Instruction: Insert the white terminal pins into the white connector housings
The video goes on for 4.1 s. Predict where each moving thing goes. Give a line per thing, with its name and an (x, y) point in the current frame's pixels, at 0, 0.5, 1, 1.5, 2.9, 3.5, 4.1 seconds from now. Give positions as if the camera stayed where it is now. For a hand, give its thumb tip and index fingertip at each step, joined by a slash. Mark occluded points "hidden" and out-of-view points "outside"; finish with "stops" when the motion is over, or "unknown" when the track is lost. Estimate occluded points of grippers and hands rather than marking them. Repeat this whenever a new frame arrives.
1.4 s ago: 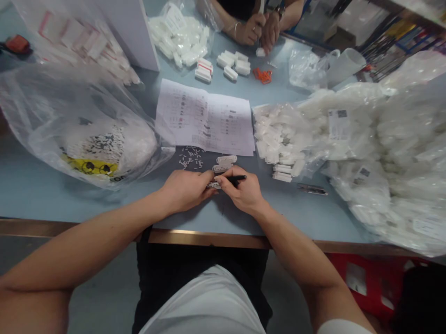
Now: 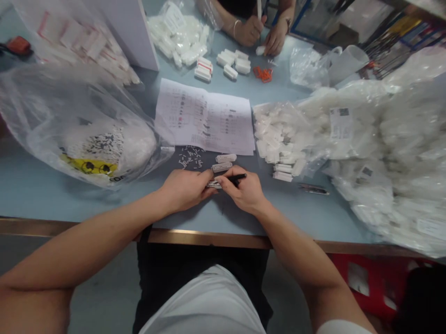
black pen-like insertion tool: (237, 177) (231, 184) (236, 179) (230, 181) (254, 171) stops
left hand: (213, 189)/(206, 182) (213, 188)/(205, 182) (212, 189)/(206, 181) (212, 187)/(205, 182) (214, 189)/(208, 180) (216, 193)/(208, 179) (105, 126)/(113, 125)
right hand: (217, 177)/(221, 184) (215, 181)/(220, 188) (216, 179)/(219, 185) (213, 180)/(217, 186) (231, 168)/(234, 177) (233, 168)/(238, 177) (236, 165)/(241, 175)

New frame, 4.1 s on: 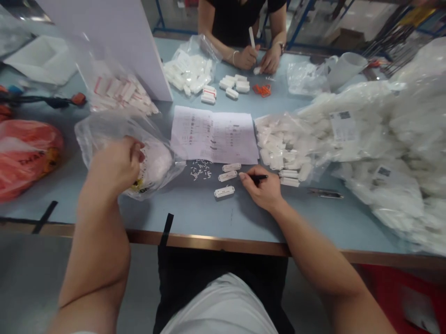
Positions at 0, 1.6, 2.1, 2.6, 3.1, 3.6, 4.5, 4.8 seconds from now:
black pen-like insertion tool: (257, 177) (254, 178) (254, 172) (253, 171) (269, 171) hidden hidden hidden
black smartphone: hidden hidden hidden hidden (177, 83) (263, 154) (265, 155) (260, 156)
left hand: (137, 149)/(142, 147) (215, 173)/(220, 169) (93, 45)/(67, 14) unknown
right hand: (242, 173)/(248, 182) (246, 169)/(245, 172) (244, 169)/(244, 171) (244, 166)/(243, 168) (257, 160)/(244, 153) (278, 152)/(268, 139) (287, 155)/(274, 138) (276, 158)/(270, 140)

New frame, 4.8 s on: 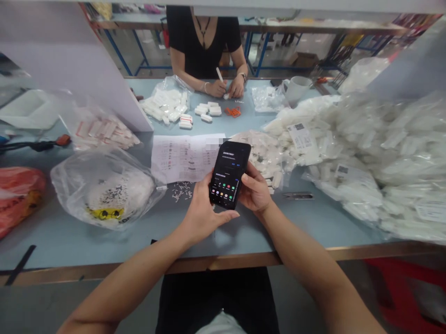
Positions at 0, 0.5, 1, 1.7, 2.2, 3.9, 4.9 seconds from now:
black smartphone: (229, 174) (224, 173) (230, 174) (225, 173) (224, 173) (28, 234) (67, 237)
left hand: (235, 211)/(213, 171) (224, 204)/(204, 169) (226, 202)/(212, 172) (225, 204)/(206, 168) (224, 203)/(205, 168) (81, 246)/outside (75, 240)/(54, 232)
right hand: (241, 175)/(237, 159) (235, 177)/(231, 164) (235, 169)/(235, 163) (232, 182)/(233, 164) (233, 183)/(232, 163) (225, 193)/(219, 175) (224, 194)/(218, 178)

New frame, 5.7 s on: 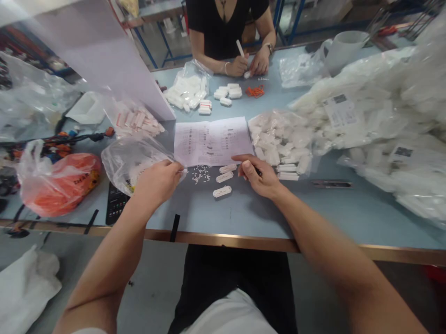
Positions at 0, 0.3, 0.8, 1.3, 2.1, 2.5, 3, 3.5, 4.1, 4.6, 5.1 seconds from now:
black pen-like insertion tool: (258, 171) (261, 171) (259, 167) (263, 165) (268, 163) (261, 168) (262, 167) (259, 169) (252, 188) (252, 187) (256, 184)
white connector housing: (289, 176) (289, 176) (289, 176) (283, 171) (241, 175) (231, 173) (231, 171) (234, 173) (235, 196) stops
left hand: (182, 172)/(182, 171) (205, 170)/(206, 171) (235, 195)/(232, 163) (236, 188)/(234, 171) (234, 186)/(232, 173) (229, 179)/(228, 171) (229, 179)/(228, 167) (228, 179)/(228, 169) (206, 178)/(210, 176) (207, 181)/(209, 184) (208, 176)/(211, 176)
right hand: (243, 161)/(232, 159) (247, 161)/(239, 176) (247, 155)/(242, 169) (285, 168)/(287, 170) (245, 170)/(248, 167) (240, 177)/(241, 168) (241, 169)/(237, 164) (238, 175)/(238, 168) (242, 196)/(238, 193) (242, 196)/(239, 190) (244, 192)/(241, 186)

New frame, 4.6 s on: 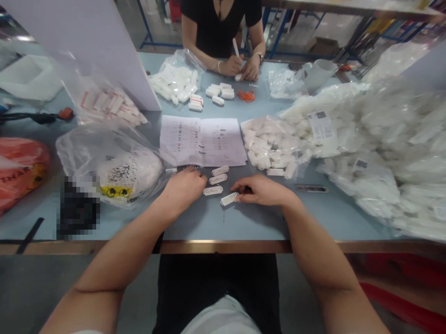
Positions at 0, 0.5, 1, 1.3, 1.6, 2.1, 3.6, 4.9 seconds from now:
black pen-like insertion tool: (245, 190) (250, 187) (249, 182) (238, 186) (235, 187) (238, 189) (234, 207) (243, 190)
bunch of small white terminal pins: hidden hidden (208, 172) (217, 177) (220, 177) (220, 180) (215, 171) (223, 182)
left hand: (198, 184)/(199, 186) (199, 178)/(202, 178) (207, 174)/(208, 172) (222, 176)/(217, 174) (225, 178)/(220, 178) (224, 181)/(225, 179) (217, 169)/(215, 172) (227, 182)/(225, 188)
right hand: (236, 199)/(232, 193) (238, 195)/(234, 189) (234, 184)/(232, 181) (226, 181)/(220, 178) (228, 182)/(221, 180) (232, 184)/(223, 179) (229, 197)/(229, 200) (234, 184)/(224, 180)

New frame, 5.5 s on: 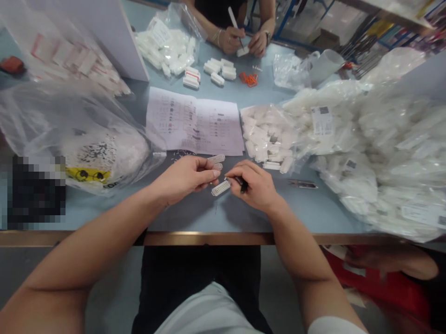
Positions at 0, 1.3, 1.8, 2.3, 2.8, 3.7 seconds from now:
black pen-like insertion tool: (242, 183) (228, 200) (229, 201) (231, 197) (234, 193) (238, 180)
bunch of small white terminal pins: (218, 172) (213, 167) (212, 167) (209, 162) (202, 161) (218, 169)
left hand: (223, 174)/(219, 179) (217, 166)/(214, 171) (215, 165)/(213, 170) (210, 162)/(210, 162) (203, 160)/(209, 155) (223, 167)/(221, 165)
right hand: (232, 178)/(226, 179) (224, 190)/(223, 191) (231, 192)/(222, 193) (226, 191)/(224, 191) (223, 186)/(221, 183) (226, 173)/(219, 170)

